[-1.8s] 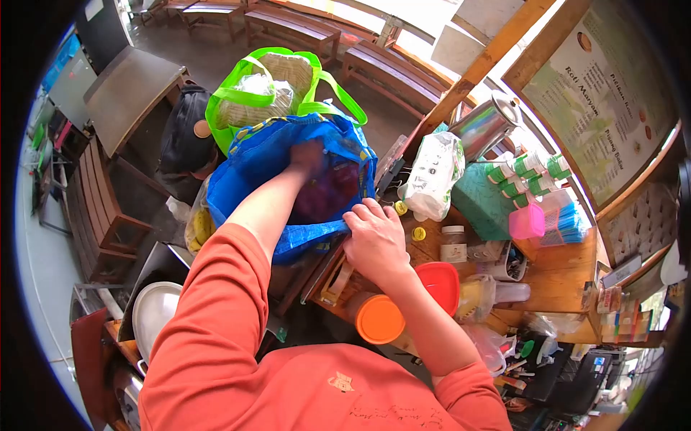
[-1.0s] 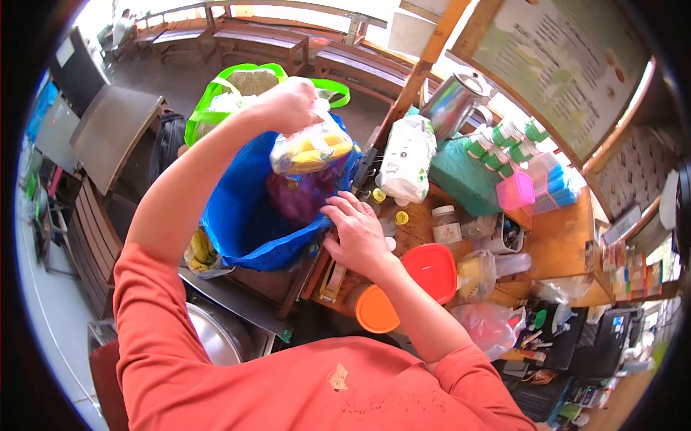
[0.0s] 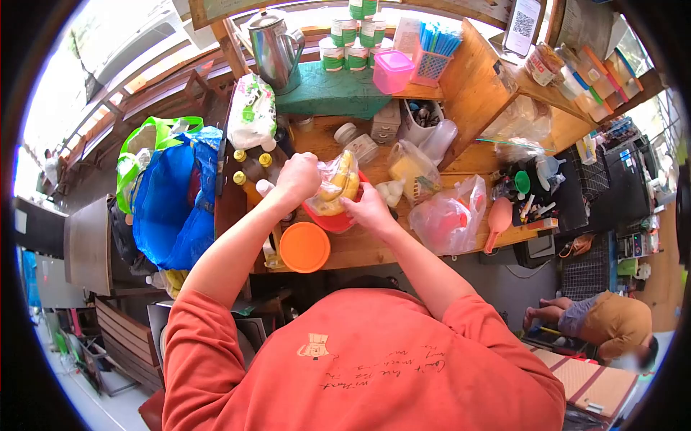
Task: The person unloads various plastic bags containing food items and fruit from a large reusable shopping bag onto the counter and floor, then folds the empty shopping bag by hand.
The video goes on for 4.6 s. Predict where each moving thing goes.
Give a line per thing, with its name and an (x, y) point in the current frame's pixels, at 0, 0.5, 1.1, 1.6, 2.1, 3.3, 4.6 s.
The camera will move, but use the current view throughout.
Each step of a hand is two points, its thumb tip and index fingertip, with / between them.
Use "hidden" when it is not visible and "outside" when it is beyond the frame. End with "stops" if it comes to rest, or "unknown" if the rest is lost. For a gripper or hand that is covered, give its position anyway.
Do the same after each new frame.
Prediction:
filled red plastic bag: (195, 185) (195, 185) (195, 185) (195, 185) (199, 177) (174, 184) (89, 191)
left hand: (315, 170)/(310, 169) (182, 183)/(179, 177) (209, 176)/(211, 167) (202, 164)/(205, 155) (224, 152)/(224, 147) (201, 173)/(201, 177) unknown
right hand: (341, 200)/(352, 186) (301, 211)/(321, 190) (204, 221)/(198, 198) (204, 203)/(199, 189) (207, 205)/(199, 191) (205, 203)/(201, 200) (192, 224)/(185, 203)

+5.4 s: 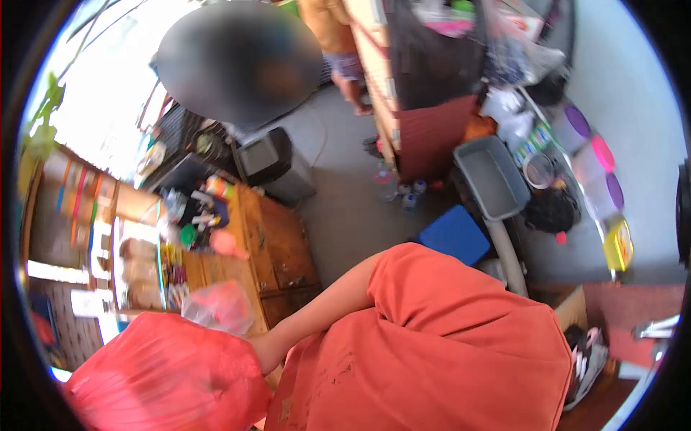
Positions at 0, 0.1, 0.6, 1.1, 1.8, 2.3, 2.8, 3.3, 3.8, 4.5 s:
filled red plastic bag: (173, 377) (175, 335) (351, 132) (470, 155) (519, 152) (505, 152) (500, 158) (487, 174) hidden hidden
right hand: (250, 390)/(224, 377) (252, 356)/(232, 340) (340, 214)/(343, 196) (446, 258)/(450, 252) (401, 346)/(404, 344) (366, 308)/(367, 310) (354, 286)/(353, 288) (316, 306)/(317, 309) (284, 312)/(285, 309) (307, 306)/(311, 299)

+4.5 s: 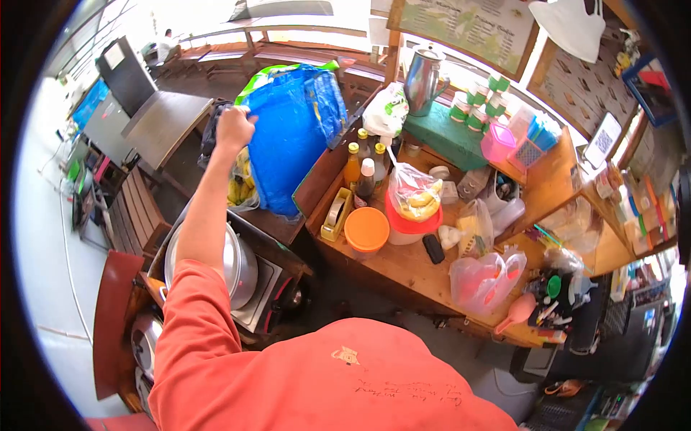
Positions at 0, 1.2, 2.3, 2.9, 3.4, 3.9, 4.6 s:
large blue reusable shopping bag: (292, 135) (186, 307) (404, 408) (445, 413) (458, 386) (430, 358) (441, 357)
right hand: (419, 346)/(420, 346) outside outside outside (478, 426)/(472, 423) (481, 403)/(480, 395) (525, 408)/(527, 405)

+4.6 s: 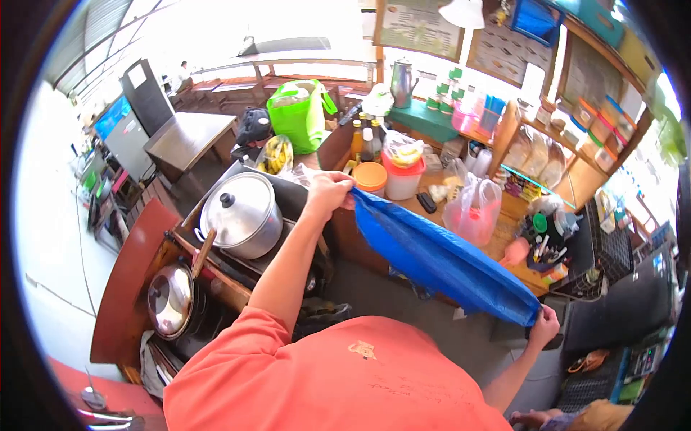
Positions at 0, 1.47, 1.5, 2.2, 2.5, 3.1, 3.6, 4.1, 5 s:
large blue reusable shopping bag: (443, 259) (509, 257) (507, 257) (475, 249) (474, 263) (449, 256) (510, 274) (498, 301) (512, 277)
left hand: (349, 180)/(354, 181) (462, 259)/(481, 187) (465, 257)/(483, 194) (483, 193)/(481, 190) (501, 224)/(503, 221) (504, 197)/(498, 193) (471, 257)/(481, 246) (507, 269)/(506, 263) (507, 256)/(520, 230)
right hand: (542, 308)/(543, 306) (608, 221)/(588, 237) (609, 220)/(588, 237) (480, 326)/(490, 303) (504, 274)/(529, 255) (431, 325)/(499, 277) (588, 272)/(593, 266) (530, 269)/(525, 258) (520, 275)/(522, 269)

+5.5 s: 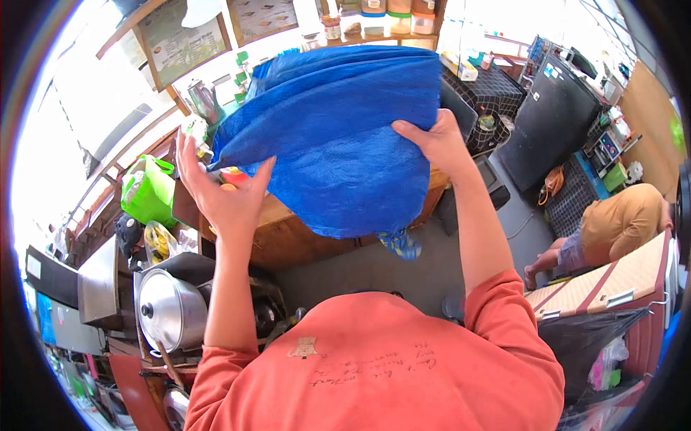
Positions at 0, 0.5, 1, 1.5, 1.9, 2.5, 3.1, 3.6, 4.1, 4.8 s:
large blue reusable shopping bag: (340, 142) (329, 139) (346, 169) (333, 215) (324, 199) (341, 163) (379, 161) (363, 169) (352, 182) (340, 213)
left hand: (266, 157)/(233, 126) (241, 146)/(258, 134) (280, 187)/(277, 161) (288, 184)/(285, 185) (289, 207)/(300, 167) (314, 172)/(318, 167) (345, 172)/(328, 139) (298, 150)/(295, 146) (261, 152)/(264, 145) (260, 198)/(260, 195)
right hand: (392, 127)/(390, 120) (404, 118)/(395, 97) (405, 145)/(401, 134) (411, 210)/(389, 171) (369, 201)/(363, 189) (368, 174)/(370, 168) (406, 168)/(406, 158) (468, 185)/(448, 177) (421, 220)/(396, 225) (442, 169)/(425, 163)

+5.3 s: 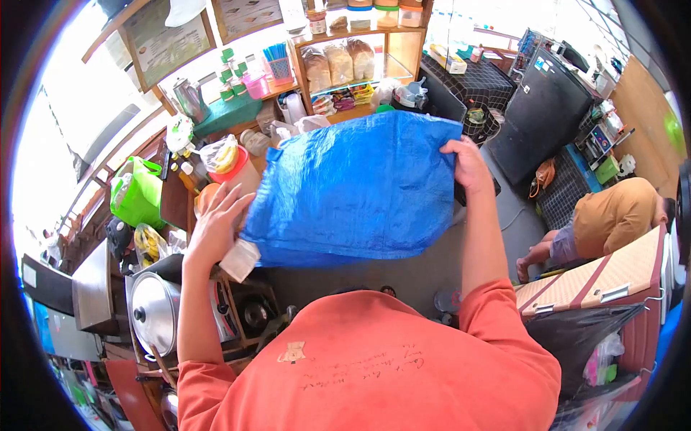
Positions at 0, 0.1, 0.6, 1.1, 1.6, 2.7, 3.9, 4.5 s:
large blue reusable shopping bag: (354, 192) (369, 184) (348, 198) (342, 209) (367, 168) (341, 189) (384, 170) (423, 162)
left hand: (240, 225)/(253, 202) (235, 219)/(244, 190) (330, 165)/(328, 159) (335, 162)/(344, 155) (338, 180)/(330, 151) (368, 174)/(366, 167) (373, 167)/(369, 164) (418, 158)/(414, 154)
right hand: (439, 149)/(431, 138) (438, 144)/(427, 134) (405, 173)/(390, 147) (357, 202)/(367, 152) (359, 150)/(382, 136) (366, 201)/(350, 181) (424, 165)/(413, 163) (451, 143)/(426, 136)

